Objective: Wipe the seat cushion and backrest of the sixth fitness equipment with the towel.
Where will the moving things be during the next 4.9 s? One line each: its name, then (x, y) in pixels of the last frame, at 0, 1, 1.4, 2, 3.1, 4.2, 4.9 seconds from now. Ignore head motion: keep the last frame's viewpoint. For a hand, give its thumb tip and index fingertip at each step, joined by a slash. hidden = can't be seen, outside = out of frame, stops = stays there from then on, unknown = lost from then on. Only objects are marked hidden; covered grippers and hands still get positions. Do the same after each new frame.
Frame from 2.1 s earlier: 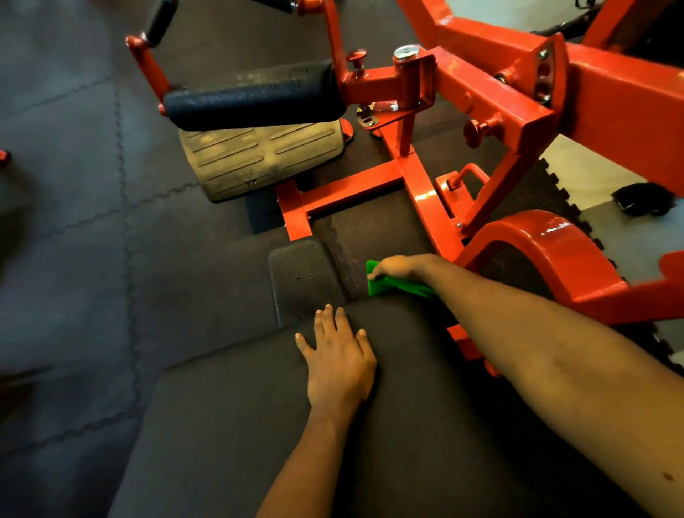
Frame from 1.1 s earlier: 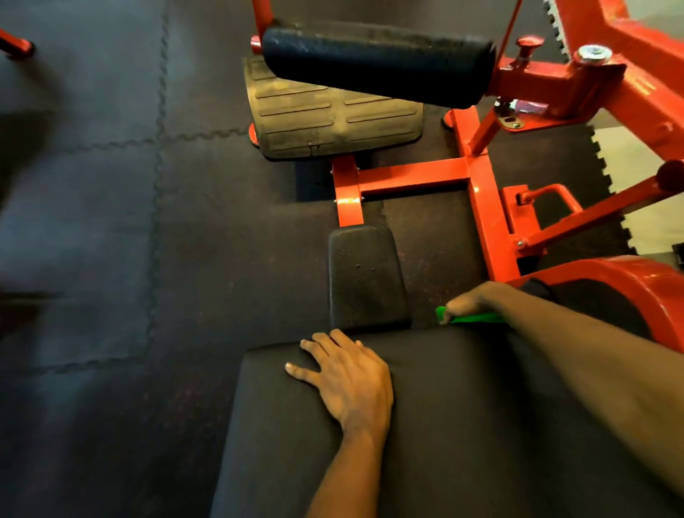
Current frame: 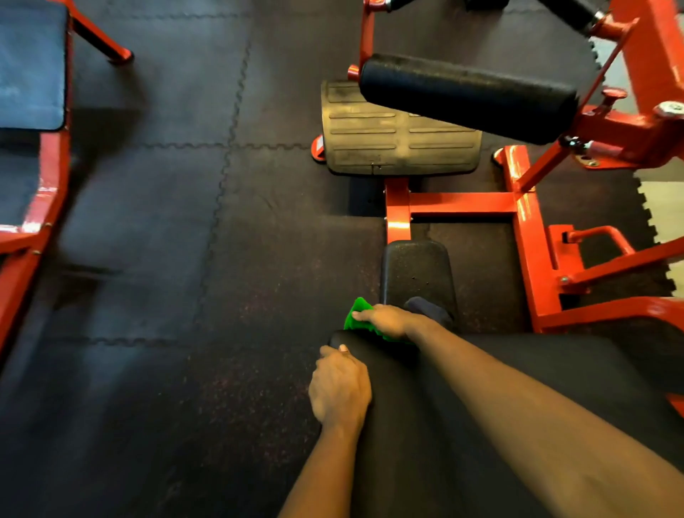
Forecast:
green and gray towel: (363, 319) (294, 517) (80, 417) (137, 201) (347, 216) (396, 304) (398, 323)
left hand: (341, 346)/(336, 358) (210, 486)/(170, 385) outside (77, 127)/(90, 127) (345, 160)/(358, 167) (416, 243)/(426, 242) (419, 244)/(427, 245)
right hand: (348, 312)/(362, 327) (211, 487)/(212, 441) (15, 345)/(46, 334) (161, 146)/(163, 149) (369, 204)/(364, 221) (410, 293)/(421, 315) (408, 314)/(421, 334)

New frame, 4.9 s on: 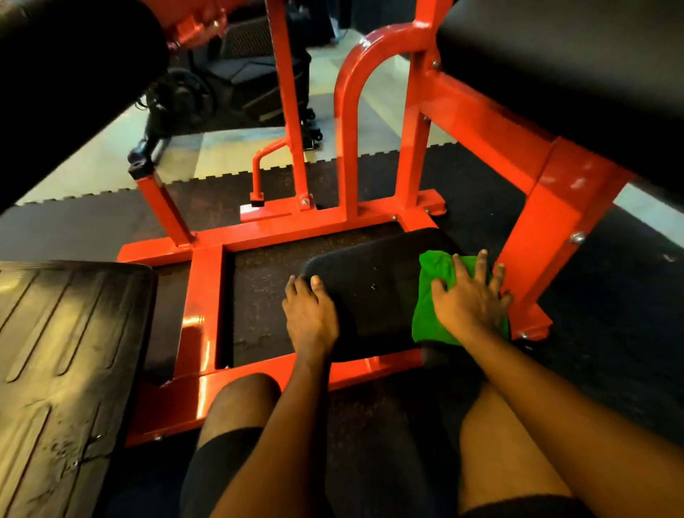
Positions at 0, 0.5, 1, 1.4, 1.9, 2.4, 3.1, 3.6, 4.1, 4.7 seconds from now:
green and gray towel: (454, 301) (451, 289) (449, 289) (453, 298) (461, 297) (453, 289) (454, 272) (462, 265) (452, 260) (436, 243)
right hand: (437, 284)/(460, 260) (448, 254)/(463, 250) (454, 258)/(466, 253) (464, 267)/(478, 267) (470, 264)/(482, 272) (441, 264)/(466, 248) (451, 244)/(465, 247) (453, 240)/(461, 247) (456, 235)/(465, 240) (437, 226)/(443, 225)

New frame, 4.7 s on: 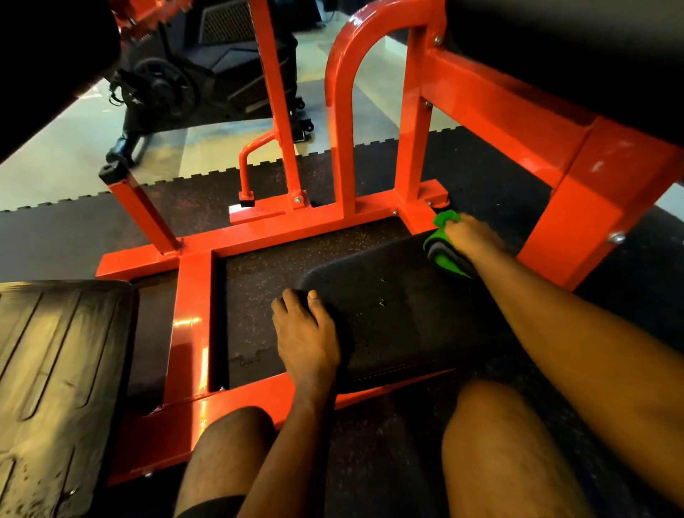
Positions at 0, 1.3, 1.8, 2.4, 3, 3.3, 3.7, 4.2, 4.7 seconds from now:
green and gray towel: (448, 245) (438, 262) (433, 257) (463, 256) (461, 250) (483, 311) (448, 262) (459, 323) (427, 290)
right hand: (449, 226)/(455, 224) (418, 248)/(414, 228) (417, 239)/(410, 225) (462, 244)/(461, 234) (454, 232)/(453, 229) (484, 294)/(484, 267) (433, 235)/(433, 219) (422, 305)/(419, 270) (396, 282)/(390, 248)

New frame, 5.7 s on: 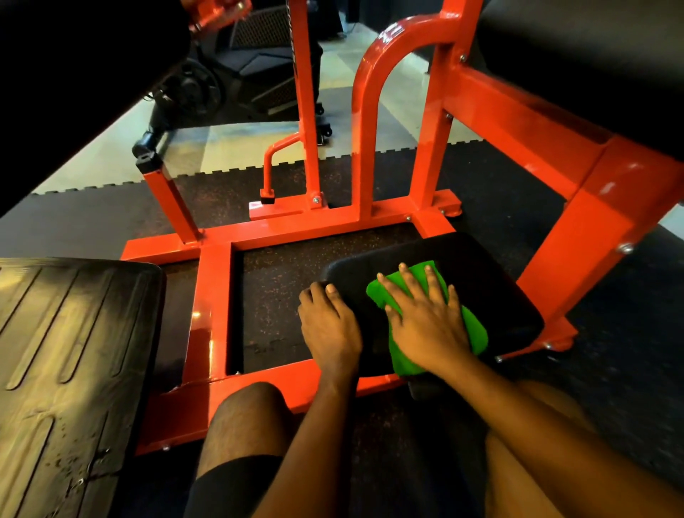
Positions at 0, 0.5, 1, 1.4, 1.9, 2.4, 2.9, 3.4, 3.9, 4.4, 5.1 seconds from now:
green and gray towel: (422, 320) (415, 295) (449, 265) (497, 309) (424, 295) (436, 320) (389, 327) (357, 320) (343, 296) (342, 281) (378, 274)
left hand: (329, 288)/(330, 291) (327, 288)/(328, 291) (327, 290)/(329, 291) (326, 290)/(327, 291) (323, 290)/(326, 295) (349, 286)/(353, 273) (363, 259)/(366, 252) (409, 314)/(383, 281) (372, 289)/(356, 264) (358, 264)/(348, 247) (419, 274)/(428, 248)
right hand: (390, 310)/(385, 272) (392, 289)/(384, 256) (423, 254)/(419, 232) (482, 296)/(474, 267) (401, 290)/(385, 270) (437, 286)/(433, 264) (436, 290)/(441, 281) (496, 288)/(513, 291) stops

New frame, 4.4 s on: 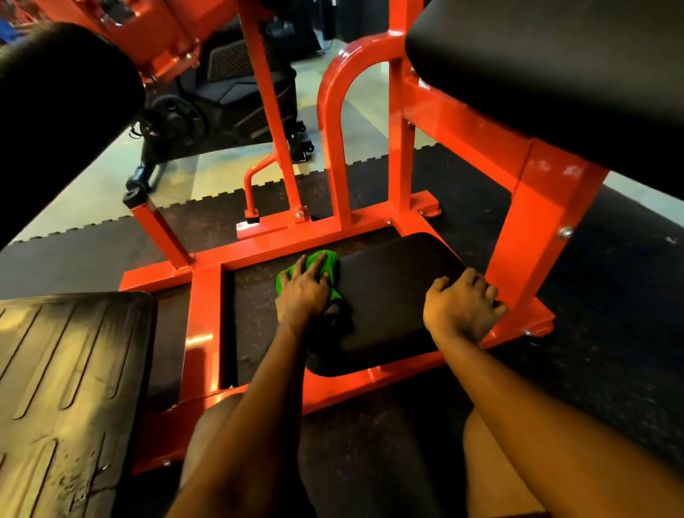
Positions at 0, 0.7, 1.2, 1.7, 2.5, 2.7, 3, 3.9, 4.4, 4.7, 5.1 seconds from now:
green and gray towel: (312, 288) (344, 278) (337, 306) (306, 291) (306, 343) (311, 323) (310, 304) (323, 272) (320, 273) (379, 253) (337, 263)
left hand: (323, 271)/(318, 257) (381, 274)/(388, 250) (359, 301)/(365, 276) (313, 294)/(294, 274) (312, 337)/(287, 327) (319, 304)/(283, 297) (339, 305)/(316, 274) (328, 254)/(329, 246) (320, 260)/(314, 252) (397, 234)/(392, 230) (340, 250)/(336, 242)

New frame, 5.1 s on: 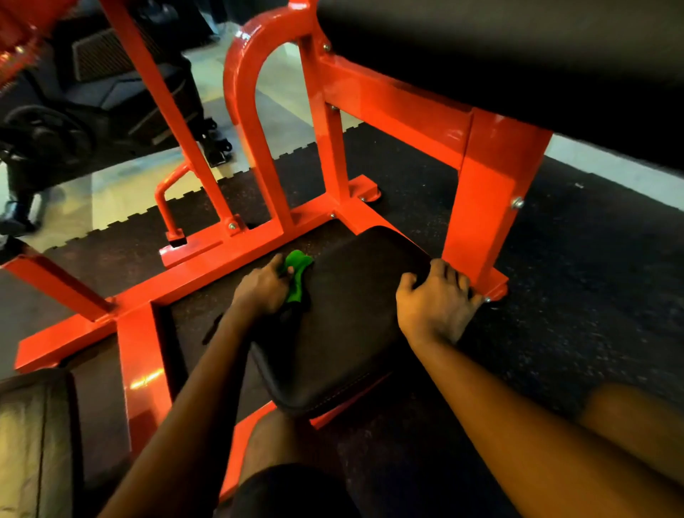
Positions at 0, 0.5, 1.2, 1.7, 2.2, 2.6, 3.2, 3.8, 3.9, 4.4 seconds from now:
green and gray towel: (291, 280) (353, 247) (367, 261) (358, 246) (413, 266) (413, 279) (460, 296) (395, 348) (428, 322) (343, 358)
left hand: (292, 265)/(284, 256) (371, 234)/(363, 227) (278, 281)/(278, 291) (276, 280)/(279, 290) (280, 282)/(280, 292) (279, 278)/(280, 290) (284, 280)/(281, 290) (281, 289)/(280, 291) (281, 290)/(279, 287) (280, 286)/(279, 282)
right hand: (416, 278)/(433, 272) (428, 272)/(438, 265) (328, 260)/(368, 230) (336, 226)/(349, 223) (417, 240)/(427, 247) (387, 260)/(402, 240) (463, 265)/(464, 279) (397, 317)/(414, 297) (416, 293)/(431, 276) (311, 361)/(325, 332)

